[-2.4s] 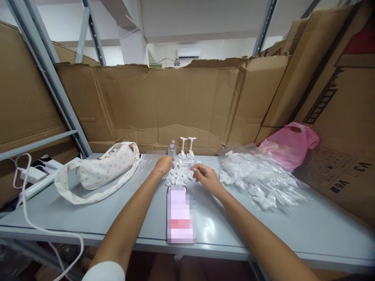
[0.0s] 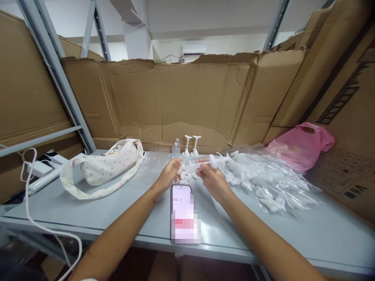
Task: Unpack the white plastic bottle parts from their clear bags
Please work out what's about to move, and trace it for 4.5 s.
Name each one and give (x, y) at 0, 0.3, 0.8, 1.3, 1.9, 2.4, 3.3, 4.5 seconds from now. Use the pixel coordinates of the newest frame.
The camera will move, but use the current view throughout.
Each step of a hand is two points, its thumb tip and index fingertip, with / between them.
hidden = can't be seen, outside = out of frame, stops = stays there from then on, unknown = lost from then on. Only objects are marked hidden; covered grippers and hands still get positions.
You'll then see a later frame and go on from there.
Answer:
clear syringe barrel: (200, 163) (200, 163) (203, 161) (202, 163) (194, 182) (193, 173) (217, 156) (220, 139)
white plunger with cap: (220, 159) (220, 159) (224, 158) (221, 158) (184, 163) (186, 159) (176, 145) hidden
left hand: (182, 162)/(184, 165) (184, 165)/(183, 172) (175, 160)/(171, 174) (181, 173)/(182, 169) (187, 170)/(193, 162) (183, 162)/(187, 154) (174, 134)/(173, 135) unknown
right hand: (202, 164)/(201, 164) (203, 162)/(201, 164) (204, 163)/(205, 163) (202, 164)/(202, 163) (194, 173)/(188, 183) (191, 174)/(188, 170) (216, 160)/(219, 151) (214, 139)/(220, 132)

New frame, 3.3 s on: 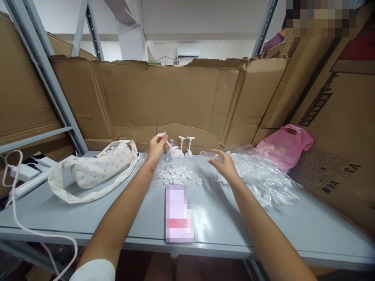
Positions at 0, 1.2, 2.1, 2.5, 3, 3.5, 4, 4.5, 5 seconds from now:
clear plastic bag: hidden hidden hidden hidden hidden hidden (241, 166) (231, 155) (200, 170)
clear syringe barrel: (210, 156) (212, 140) (183, 150) (165, 150) hidden hidden (180, 147) stops
white plunger with cap: (170, 146) hidden (205, 146) stops
white plunger with cap: (182, 145) (182, 145) (182, 145) (181, 145) (190, 147) stops
white plunger with cap: (189, 147) (189, 147) (189, 147) (189, 147) (195, 144) (199, 143) stops
right hand: (208, 160)/(211, 151) (207, 140)/(213, 134) (181, 152)/(183, 145) (179, 156)/(175, 152) (192, 158)/(190, 156) (197, 157)/(196, 156) (244, 150)/(246, 150) (234, 139)/(236, 143) (207, 151)/(212, 157)

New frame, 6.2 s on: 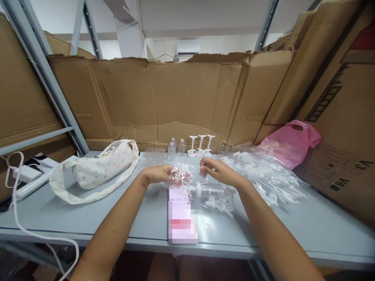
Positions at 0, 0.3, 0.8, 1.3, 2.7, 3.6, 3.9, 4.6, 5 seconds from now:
clear plastic bag: (205, 189) (203, 183) (197, 137) (205, 150) (231, 139) (228, 141) (226, 145) (213, 153) (198, 156)
clear syringe barrel: (211, 190) (205, 170) (198, 141) (201, 150) (166, 154) (171, 147) (182, 157) hidden hidden
white plunger with cap: (190, 187) (195, 186) (180, 150) (184, 161) (152, 157) (157, 151) (169, 158) hidden hidden
left hand: (180, 185)/(189, 178) (189, 189)/(199, 173) (172, 155)/(178, 143) (182, 164)/(185, 156) (157, 157)/(158, 153) (163, 152)/(162, 150) (172, 160)/(173, 155) (179, 161)/(183, 152) (187, 162)/(182, 164)
right hand: (201, 167)/(204, 172) (201, 164)/(202, 168) (231, 140)/(230, 138) (209, 148)/(203, 150) (223, 144)/(223, 140) (236, 142)/(233, 138) (229, 144)/(226, 139) (220, 147)/(217, 146) (202, 156)/(196, 154)

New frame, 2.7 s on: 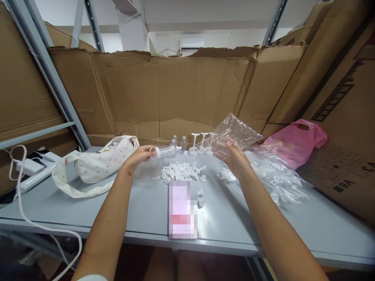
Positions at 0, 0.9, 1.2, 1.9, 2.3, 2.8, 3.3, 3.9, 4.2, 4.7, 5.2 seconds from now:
clear plastic bag: (234, 137) (231, 139) (229, 143) (215, 151) (200, 153) (192, 164) (182, 173) (176, 168) (176, 165) (183, 179) (188, 193)
clear syringe barrel: (168, 151) (173, 144) (184, 155) hidden hidden hidden hidden (188, 159) stops
white plunger with cap: (153, 153) (159, 148) (170, 155) hidden hidden hidden hidden hidden hidden hidden hidden
small white plastic ring: (200, 203) (200, 203) (200, 203) (200, 203) (200, 203) (200, 203) (200, 203) (199, 212) hidden hidden hidden
left hand: (158, 153)/(159, 149) (164, 149)/(164, 146) (174, 157)/(175, 152) (180, 158)/(184, 150) (189, 159)/(184, 161) (181, 156)/(181, 158) (169, 150)/(170, 152) (153, 148)/(158, 147) (155, 149)/(159, 149) (167, 153)/(171, 153) (173, 151)/(178, 158)
right hand: (226, 142)/(226, 138) (240, 140)/(236, 136) (232, 142)/(229, 137) (223, 145)/(220, 144) (204, 154)/(198, 152) (207, 152)/(207, 154) (207, 175)/(205, 163) (198, 231)/(202, 229) (191, 196)/(195, 204) (197, 153)/(190, 164) (193, 162)/(189, 167)

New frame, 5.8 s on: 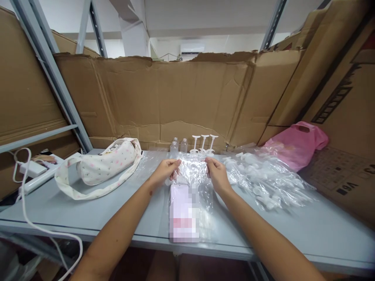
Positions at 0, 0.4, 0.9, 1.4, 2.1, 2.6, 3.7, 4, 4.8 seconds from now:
clear plastic bag: (192, 194) (186, 170) (189, 148) (200, 144) (185, 135) (150, 160) (153, 162) stops
small white plastic ring: hidden hidden (198, 198) (198, 198) (198, 198) (198, 198) (199, 198) (195, 184) (204, 180)
left hand: (182, 161)/(184, 166) (175, 154)/(176, 159) (177, 157)/(177, 161) (187, 168)/(177, 150) (170, 152)/(169, 148) (137, 166)/(133, 157) (176, 168)/(176, 164) (183, 163)/(183, 161) (176, 162)/(176, 155)
right hand: (207, 156)/(203, 163) (198, 162)/(196, 168) (197, 163)/(195, 166) (206, 157)/(202, 160) (197, 164)/(194, 159) (205, 160)/(201, 157) (202, 203)/(200, 201) (199, 187)/(194, 188) (227, 161)/(228, 163)

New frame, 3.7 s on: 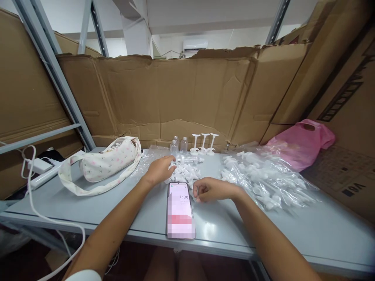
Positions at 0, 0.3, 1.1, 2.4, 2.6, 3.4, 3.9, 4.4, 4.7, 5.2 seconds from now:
clear syringe barrel: (190, 159) (190, 159) (190, 159) (195, 157) (203, 153) (225, 145) (233, 145) (202, 161) (200, 173) (194, 165)
white plunger with cap: (178, 158) (178, 158) (178, 158) (186, 154) (190, 149) (203, 147) (209, 142) (206, 146) stops
small white plastic ring: (196, 196) (194, 182) (202, 178) (202, 178) (202, 178) hidden hidden hidden hidden hidden
left hand: (175, 167)/(175, 162) (182, 161)/(182, 160) (175, 160)/(176, 154) (184, 152)/(185, 151) (185, 148)/(184, 144) (204, 141)/(205, 140) (211, 140)/(213, 138) (190, 166)/(191, 160) (186, 164)/(184, 168) (184, 160)/(182, 170)
right hand: (199, 201)/(197, 199) (197, 185)/(193, 186) (226, 160)/(228, 161) (199, 163)/(197, 151) (205, 160)/(205, 147) (222, 152)/(229, 142) (224, 149)/(231, 145) (214, 151)/(200, 159) (205, 163)/(191, 168) (199, 171)/(191, 164)

